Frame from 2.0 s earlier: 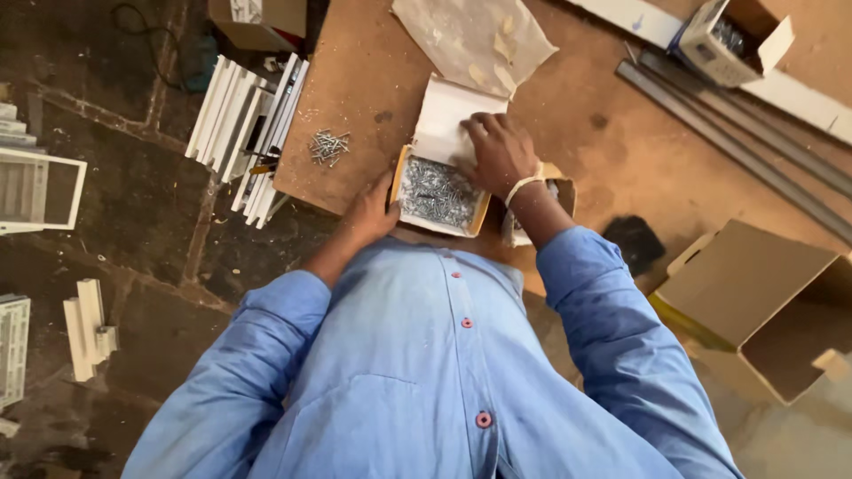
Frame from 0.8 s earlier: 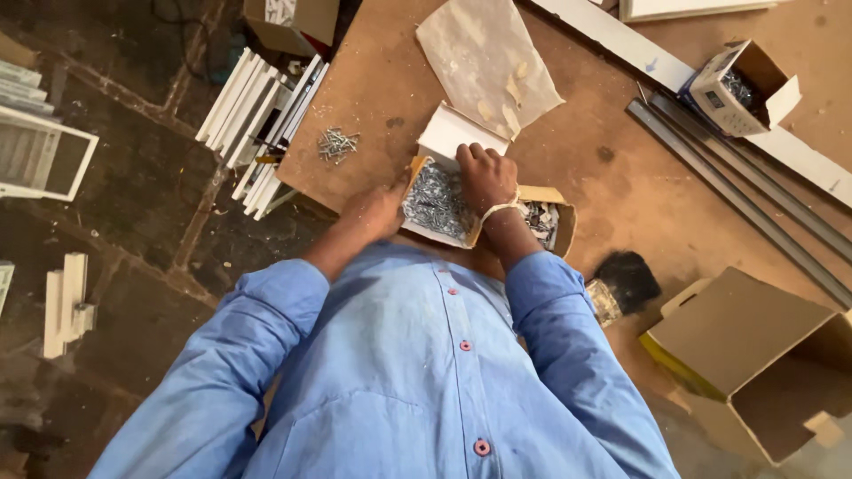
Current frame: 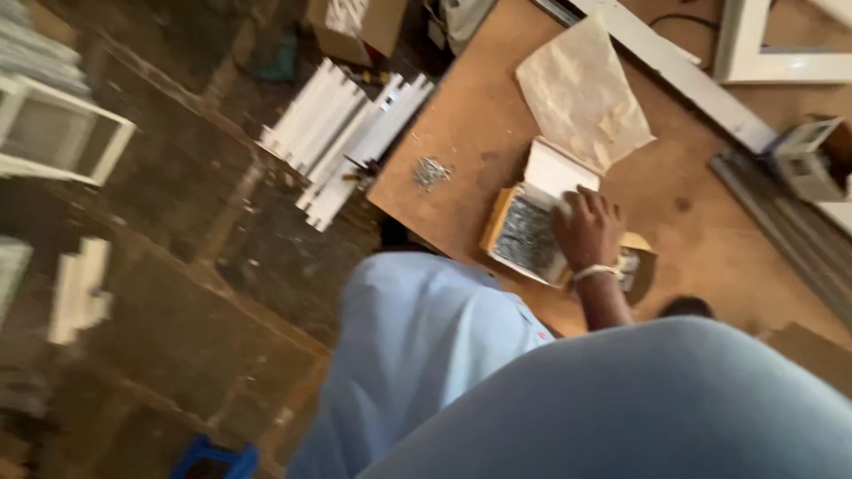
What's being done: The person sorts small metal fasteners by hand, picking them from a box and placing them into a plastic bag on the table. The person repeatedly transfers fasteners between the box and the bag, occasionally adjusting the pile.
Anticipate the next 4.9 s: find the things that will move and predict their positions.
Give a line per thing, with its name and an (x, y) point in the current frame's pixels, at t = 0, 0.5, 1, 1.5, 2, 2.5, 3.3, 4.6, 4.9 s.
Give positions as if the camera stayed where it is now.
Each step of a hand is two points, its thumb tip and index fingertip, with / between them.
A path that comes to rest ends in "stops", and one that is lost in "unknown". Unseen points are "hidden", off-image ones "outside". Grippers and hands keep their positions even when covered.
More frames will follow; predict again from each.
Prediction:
left hand: (585, 332)/(579, 321) (542, 271)/(524, 260) (593, 342)/(572, 305) (454, 283)/(425, 279) (492, 225)/(467, 225) (495, 237)/(480, 198) (518, 217)/(543, 233) (522, 229)/(538, 245) (520, 229)/(537, 245)
right hand: (557, 209)/(566, 198) (571, 208)/(578, 205) (554, 220)/(566, 212) (602, 287)/(608, 289) (529, 238)/(535, 225) (513, 248)/(509, 237) (536, 265)/(530, 239) (558, 267)/(551, 231) (557, 268)/(548, 231)

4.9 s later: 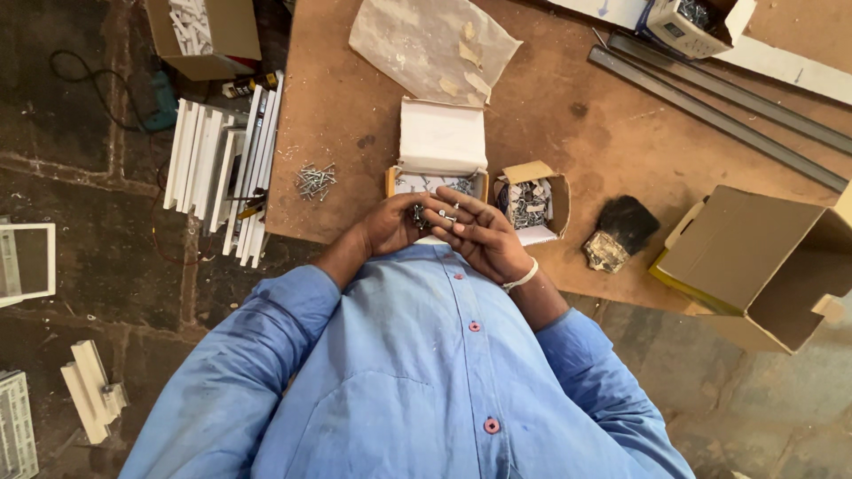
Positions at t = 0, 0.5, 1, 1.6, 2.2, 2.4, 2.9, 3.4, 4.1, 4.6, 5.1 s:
handful of small silver screws: (421, 216) (421, 215) (405, 203) (407, 204) (431, 212) (429, 214) (424, 213) (429, 214) (428, 213) (430, 217) (426, 211)
left hand: (423, 193)/(446, 202) (424, 192)/(451, 202) (402, 176)/(432, 176) (388, 167)/(433, 168) (418, 175)/(464, 184) (413, 176)/(459, 183) (410, 176)/(458, 183) (411, 175)/(458, 182) (410, 174)/(461, 185) (419, 178)/(466, 191) (413, 174)/(459, 186)
right hand: (457, 225)/(439, 190) (457, 226)/(447, 197) (476, 206)/(462, 191) (462, 203)/(463, 187) (490, 196)/(475, 188) (485, 201)/(478, 192) (435, 237)/(433, 222) (460, 221)/(457, 210) (432, 239)/(433, 228) (453, 230)/(452, 226) (429, 226)/(437, 218)

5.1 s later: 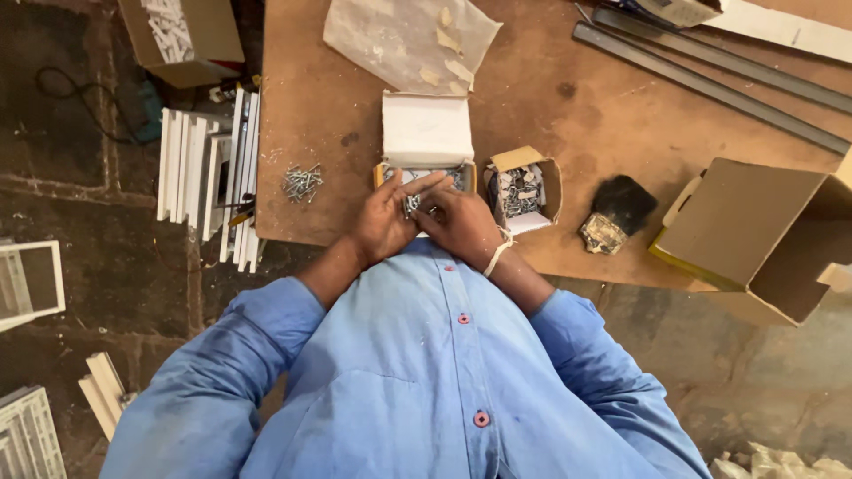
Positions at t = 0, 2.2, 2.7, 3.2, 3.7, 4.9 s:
left hand: (396, 167)/(445, 176) (449, 184)/(435, 181) (421, 197)/(420, 210) (411, 208)/(429, 192) (420, 210)/(431, 197) (431, 206)/(455, 202)
right hand: (417, 218)/(424, 209) (441, 204)/(426, 202) (477, 199)/(459, 188) (550, 196)/(496, 183) (606, 206)/(556, 175) (450, 228)/(453, 214)

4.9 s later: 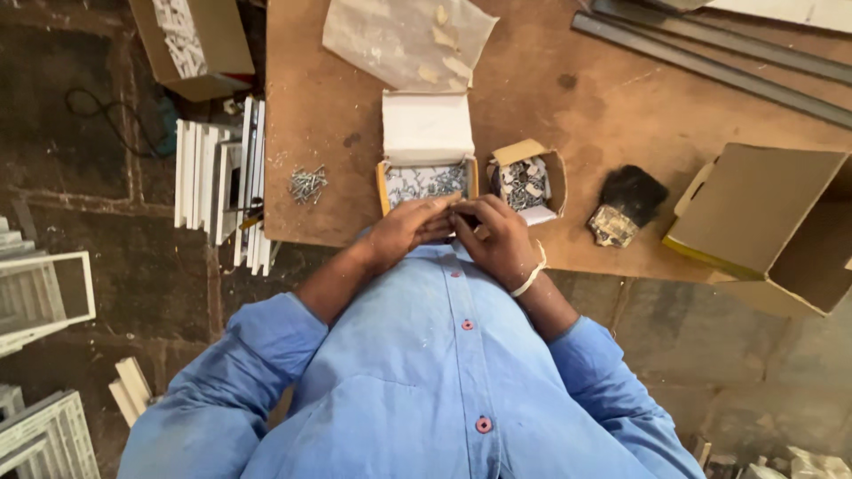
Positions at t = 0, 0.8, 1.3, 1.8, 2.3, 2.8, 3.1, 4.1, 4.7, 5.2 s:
handful of small silver screws: hidden hidden hidden (429, 198) (435, 204) (435, 208) (429, 208) (415, 210) (424, 211) (422, 208)
left hand: (436, 200)/(461, 196) (399, 190)/(409, 178) (398, 183)/(404, 157) (411, 179)/(423, 178) (420, 192)/(421, 180) (419, 203)/(424, 192) (406, 182)/(410, 178) (404, 170)/(452, 185) (409, 172)/(452, 188) (412, 164)/(463, 181)
right hand: (455, 221)/(457, 206) (455, 210)/(454, 197) (423, 199)/(421, 184) (448, 205)/(416, 184) (458, 217)/(423, 187) (456, 217)/(428, 194) (453, 217)/(423, 194) (433, 210)/(428, 200) (466, 203)/(447, 196) (441, 221)/(442, 204)

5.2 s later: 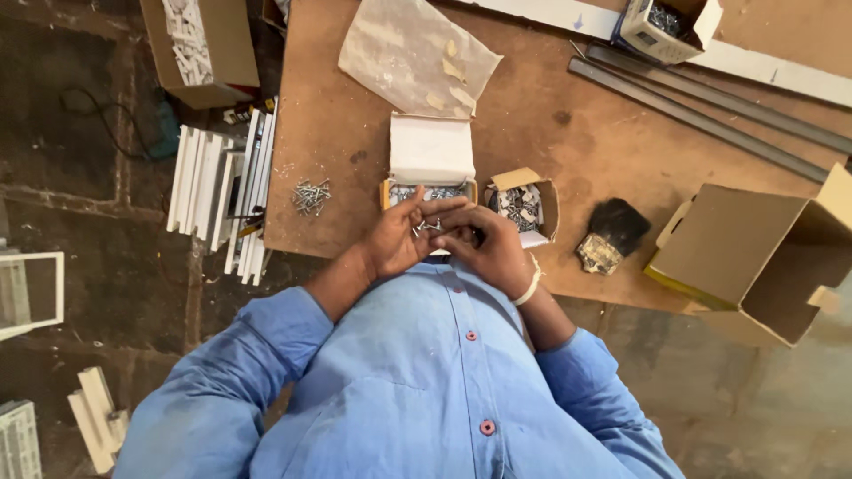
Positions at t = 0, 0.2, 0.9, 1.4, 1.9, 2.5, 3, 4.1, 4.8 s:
translucent plastic bag: (418, 57) (418, 57) (418, 57) (418, 57) (418, 57) (418, 57) (418, 57) (409, 19) (413, 59)
left hand: (419, 185)/(466, 204) (422, 185)/(467, 204) (425, 185)/(457, 203) (420, 189)/(461, 207) (427, 201)/(457, 216) (437, 187)/(449, 203) (412, 69)/(413, 94) (326, 180)/(333, 198) (405, 52)/(412, 51)
right hand: (444, 241)/(446, 225) (443, 234)/(448, 222) (473, 239)/(446, 202) (454, 238)/(440, 206) (449, 237)/(429, 233) (481, 245)/(465, 235) (494, 153)/(497, 138) (484, 44)/(490, 42) (493, 226)/(500, 212)

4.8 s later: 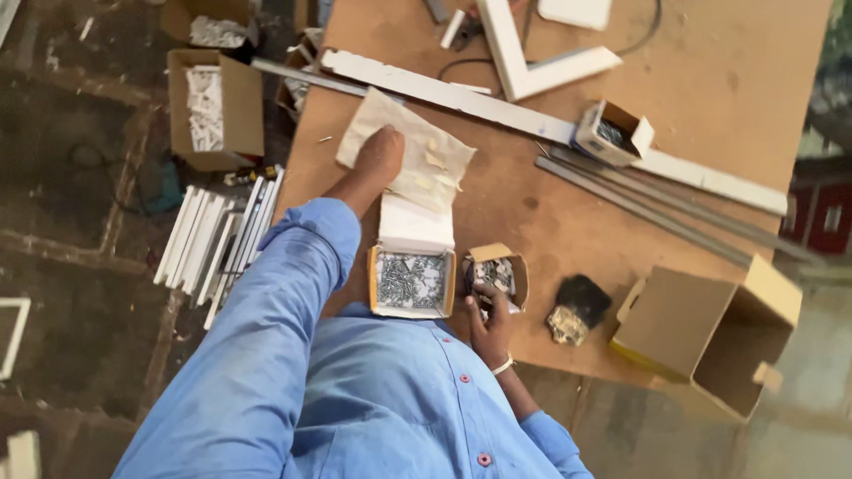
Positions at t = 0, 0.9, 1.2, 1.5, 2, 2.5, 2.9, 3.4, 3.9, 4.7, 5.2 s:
handful of small silver screws: hidden hidden hidden hidden (438, 277) (419, 288) (416, 291) (409, 288) stops
left hand: (398, 143)/(403, 143) (390, 231)/(386, 222) (365, 278)/(358, 270) (350, 271)/(340, 268) (389, 241)/(405, 238) (418, 250)/(446, 263) (418, 262)/(444, 268) (410, 257)/(443, 263) (405, 255)/(441, 263) stops
right hand: (469, 298)/(476, 285) (438, 299)/(438, 290) (394, 300)/(387, 270) (404, 289)/(400, 278) (433, 287)/(435, 275) (436, 281)/(428, 268) (462, 283)/(442, 264) (473, 280)/(460, 268) (438, 306)/(441, 295) (440, 290)/(440, 284) (478, 287)/(463, 284)

